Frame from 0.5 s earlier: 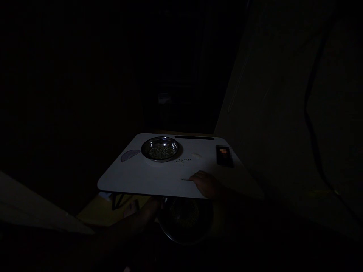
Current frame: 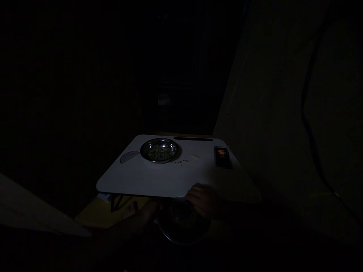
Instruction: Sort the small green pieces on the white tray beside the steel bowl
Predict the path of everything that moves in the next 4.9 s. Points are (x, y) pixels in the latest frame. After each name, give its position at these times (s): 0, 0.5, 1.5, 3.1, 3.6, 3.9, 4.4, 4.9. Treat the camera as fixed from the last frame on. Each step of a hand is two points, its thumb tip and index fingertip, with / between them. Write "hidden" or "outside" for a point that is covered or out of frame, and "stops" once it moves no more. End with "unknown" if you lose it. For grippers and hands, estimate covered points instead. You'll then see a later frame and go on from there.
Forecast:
clear plastic protractor: (182, 198) (186, 184) (188, 165) (184, 168) (184, 169) (183, 171) (182, 178) (179, 184)
right hand: (191, 205)/(186, 201) (194, 190)/(187, 187) (193, 169)/(189, 163) (191, 173)/(184, 168) (191, 173)/(184, 168) (190, 174)/(183, 170) (190, 182)/(182, 178) (188, 192)/(177, 186)

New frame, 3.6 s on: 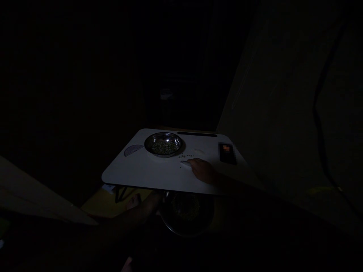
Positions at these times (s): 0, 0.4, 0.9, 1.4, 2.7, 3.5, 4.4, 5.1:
clear plastic protractor: (187, 163) (186, 165) (185, 172) (182, 178) (187, 172) (196, 158) (200, 155) (200, 155)
right hand: (194, 167)/(187, 163) (193, 169)/(186, 164) (193, 176)/(185, 172) (190, 186)/(180, 180) (195, 178)/(185, 173) (202, 162)/(197, 157) (205, 158)/(202, 154) (206, 159)/(201, 154)

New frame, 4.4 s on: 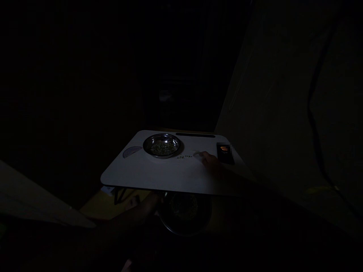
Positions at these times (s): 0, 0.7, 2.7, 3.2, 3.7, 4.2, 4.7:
clear plastic protractor: (199, 156) (198, 156) (206, 166) stops

